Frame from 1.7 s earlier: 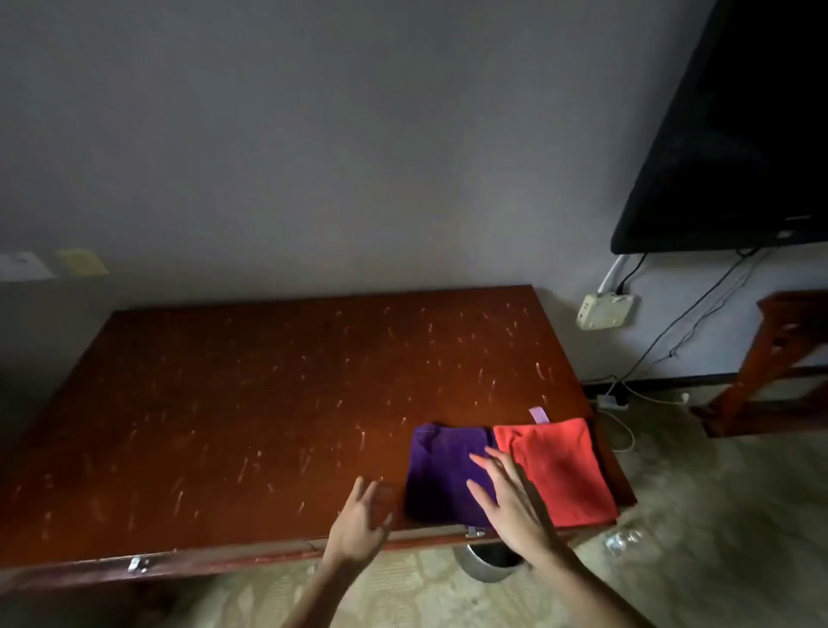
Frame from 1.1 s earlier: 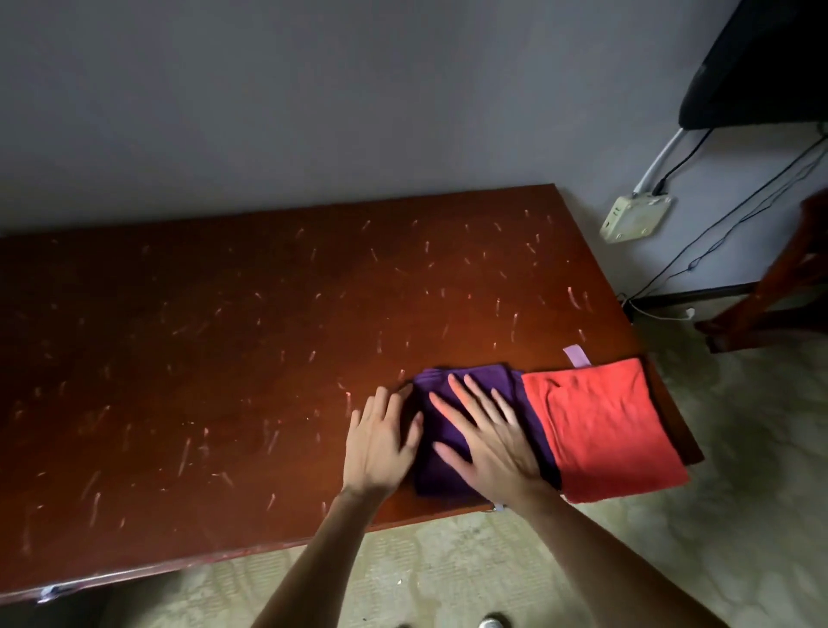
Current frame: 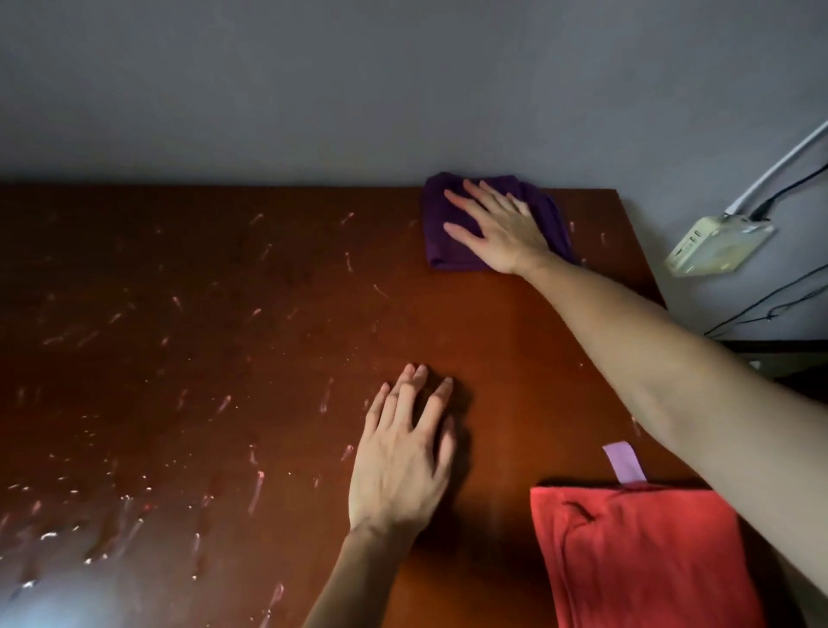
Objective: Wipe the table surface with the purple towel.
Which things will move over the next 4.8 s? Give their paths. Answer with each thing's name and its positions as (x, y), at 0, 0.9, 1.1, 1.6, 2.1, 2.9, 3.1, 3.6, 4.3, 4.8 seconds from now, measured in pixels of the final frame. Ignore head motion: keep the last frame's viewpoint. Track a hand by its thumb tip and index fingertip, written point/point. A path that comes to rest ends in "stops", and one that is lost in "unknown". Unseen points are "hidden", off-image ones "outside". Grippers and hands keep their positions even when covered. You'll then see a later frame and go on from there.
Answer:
purple towel: (494, 224) (605, 318) (588, 243) (577, 247) (438, 423) (363, 379) (372, 285) (377, 233) outside (217, 414)
left hand: (451, 420)/(447, 378) (463, 437)/(464, 395) (461, 435)/(465, 393) (464, 430)/(467, 393) (223, 525)/(222, 508) (167, 612)/(203, 543) (171, 610)/(208, 538) (169, 605)/(207, 540) (22, 625)/(22, 602) outside/(36, 555)
right hand: (448, 224)/(449, 191) (578, 337)/(552, 290) (560, 253)/(544, 218) (528, 238)/(546, 206) (376, 441)/(389, 369) (323, 398)/(310, 344) (335, 296)/(328, 254) (330, 233)/(349, 197) outside/(130, 579) (186, 449)/(171, 386)

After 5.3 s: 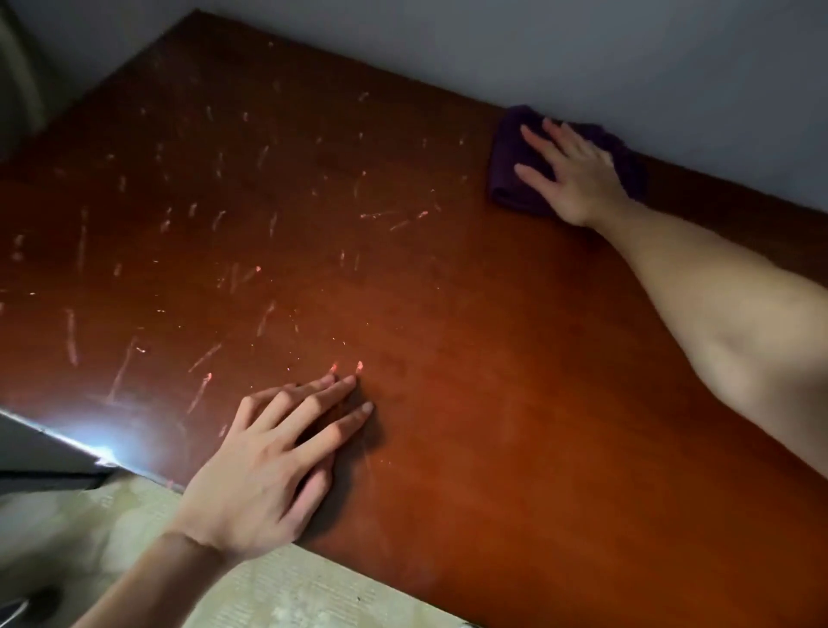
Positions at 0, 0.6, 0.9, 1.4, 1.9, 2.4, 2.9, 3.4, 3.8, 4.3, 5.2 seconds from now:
purple towel: (559, 164) (474, 334) (392, 488) (407, 290) (465, 124) (387, 239) (212, 445) (277, 262) (344, 113) (349, 116) (65, 365)
left hand: (331, 459)/(366, 407) (325, 457)/(321, 428) (241, 423)/(237, 398) (221, 399)/(252, 359) (218, 404)/(257, 355) (211, 391)/(228, 352) (51, 329)/(77, 298) (63, 322)/(108, 290) (63, 315)/(117, 289) (43, 302)/(93, 267) outside
right hand: (514, 164)/(524, 131) (401, 333)/(433, 275) (318, 492)/(341, 409) (366, 322)/(351, 260) (413, 118)/(438, 89) (324, 222)/(361, 179) (131, 470)/(168, 380) (235, 296)/(231, 233) (294, 110)/(314, 78) (291, 108)/(336, 84) (16, 400)/(25, 316)

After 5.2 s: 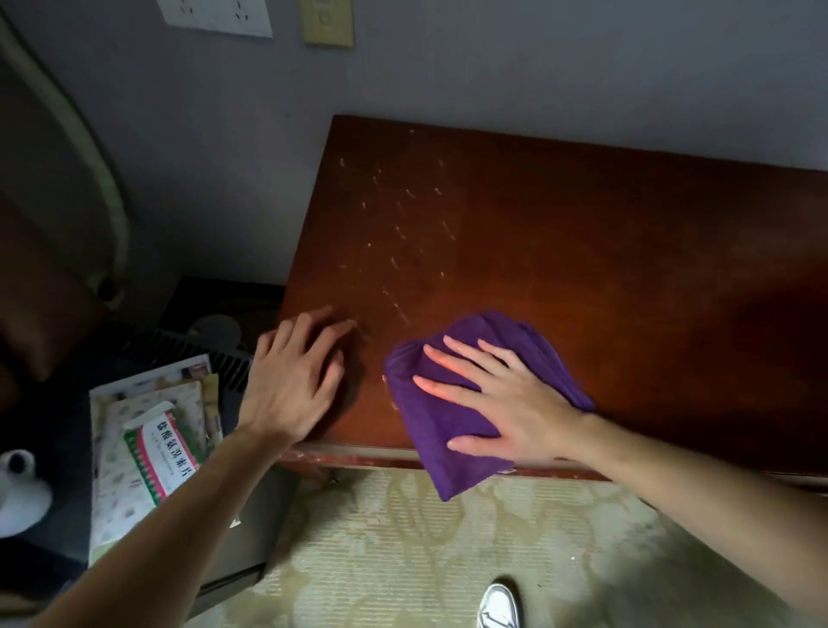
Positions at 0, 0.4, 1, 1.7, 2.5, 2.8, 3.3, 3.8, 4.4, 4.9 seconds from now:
purple towel: (481, 399) (453, 241) (443, 143) (404, 368) (366, 194) (364, 141) (371, 236) (354, 398) (353, 372) (350, 336)
left hand: (338, 357)/(345, 330) (337, 359)/(351, 335) (339, 354)/(353, 324) (304, 337)/(301, 327) (302, 353)/(300, 325) (302, 350)/(302, 324) (304, 356)/(285, 323) (281, 337)/(267, 326) (313, 330)/(310, 317) (268, 410)/(296, 384)
right hand: (448, 439)/(421, 376) (430, 259)/(411, 220) (405, 144)/(416, 120) (343, 382)/(354, 325) (334, 209)/(327, 180) (326, 151)/(330, 124) (327, 247)/(335, 211) (319, 392)/(323, 346) (372, 316)/(392, 296) (364, 425)/(379, 392)

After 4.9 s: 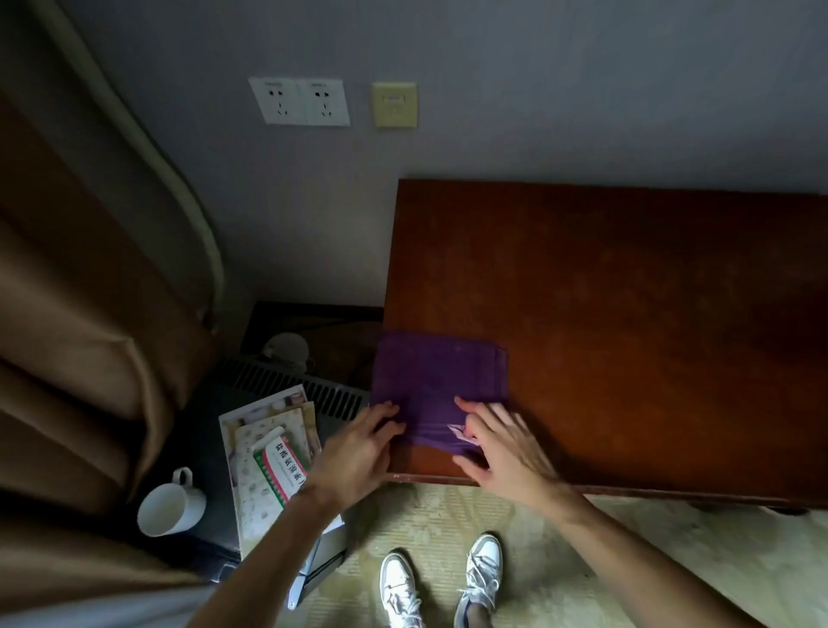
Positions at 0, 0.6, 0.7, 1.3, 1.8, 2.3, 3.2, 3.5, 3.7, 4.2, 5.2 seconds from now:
purple towel: (439, 391) (433, 446) (433, 443) (444, 253) (459, 210) (514, 397) (536, 221) (544, 222) (569, 280) (624, 431) (631, 221)
left hand: (385, 451)/(401, 430) (342, 394)/(349, 385) (345, 393)/(350, 384) (406, 340)/(404, 324) (420, 341)/(420, 323) (420, 352)/(422, 338) (468, 345)/(471, 320) (469, 346)/(472, 320) (471, 346)/(472, 321) (519, 368)/(510, 347) (562, 365)/(558, 335)
right hand: (455, 462)/(464, 435) (384, 449)/(391, 398) (389, 458)/(385, 405) (414, 257)/(405, 231) (427, 201)/(438, 178) (472, 386)/(482, 341) (505, 214)/(508, 189) (512, 213)/(527, 189) (535, 269)/(549, 238) (581, 431)/(580, 378) (600, 211)/(611, 187)

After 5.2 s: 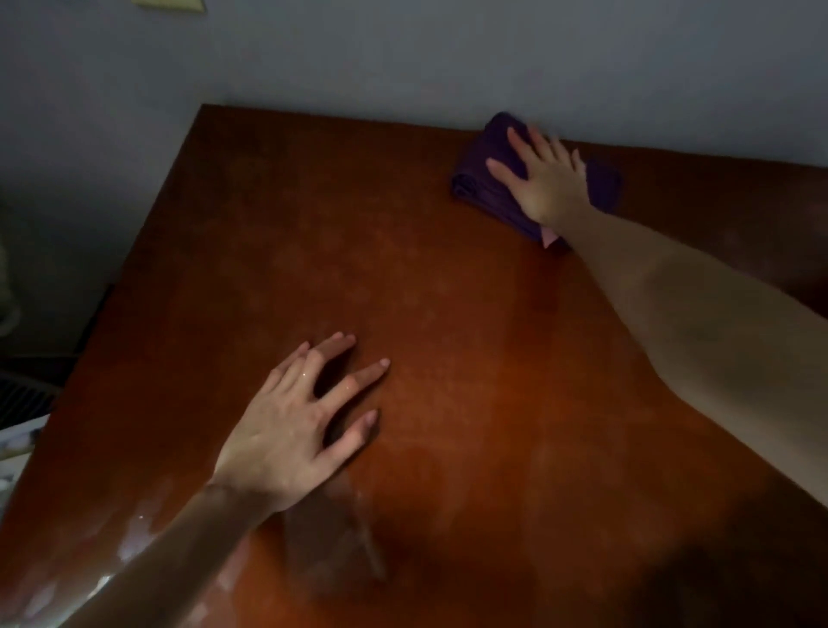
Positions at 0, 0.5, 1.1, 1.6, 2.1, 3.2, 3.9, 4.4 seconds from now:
purple towel: (534, 181) (586, 429) (628, 408) (626, 203) (660, 271) (737, 249) (800, 297) outside
left hand: (376, 411)/(385, 357) (373, 419)/(380, 365) (548, 418)/(529, 371) (582, 439)/(574, 390) (587, 442)/(579, 392) (707, 447)/(701, 402) (724, 448)/(711, 400) (817, 461)/(795, 415)
right hand: (486, 161)/(511, 131) (531, 426)/(553, 355) (587, 426)/(573, 351) (593, 200)/(586, 161) (632, 244)/(649, 208) (711, 245)/(696, 203) (780, 277)/(788, 237) outside

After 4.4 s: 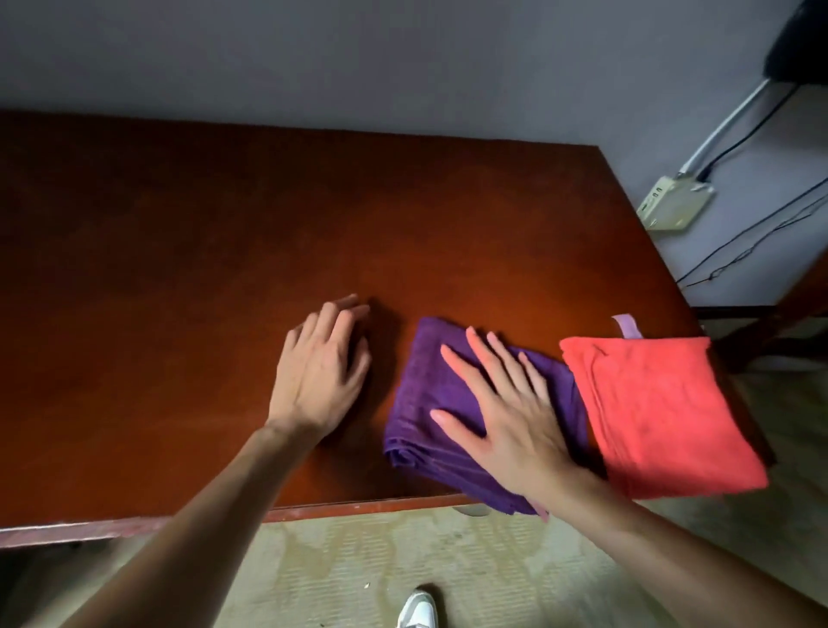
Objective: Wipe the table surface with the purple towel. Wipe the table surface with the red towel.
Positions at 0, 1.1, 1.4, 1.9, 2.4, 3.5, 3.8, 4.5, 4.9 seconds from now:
purple towel: (485, 417) (537, 197) (608, 283) (604, 252) (565, 176) (465, 417) (459, 427) stops
red towel: (662, 416) (662, 416) (662, 416) (662, 416) (662, 416) (662, 416) (645, 417) (576, 190) (566, 175)
left hand: (361, 347)/(362, 315) (435, 312)/(441, 282) (436, 313)/(435, 280) (432, 310)/(428, 275) (432, 305)/(429, 273) (414, 417)/(404, 396) (469, 349)/(467, 334) (435, 275)/(443, 254) (437, 274)/(446, 251)
right hand: (440, 410)/(448, 349) (514, 182)/(520, 157) (591, 273)/(589, 236) (589, 239)/(573, 209) (536, 154)/(557, 139) (531, 413)/(502, 367) (639, 435)/(613, 376) (559, 192)/(540, 169) (533, 163)/(534, 139)

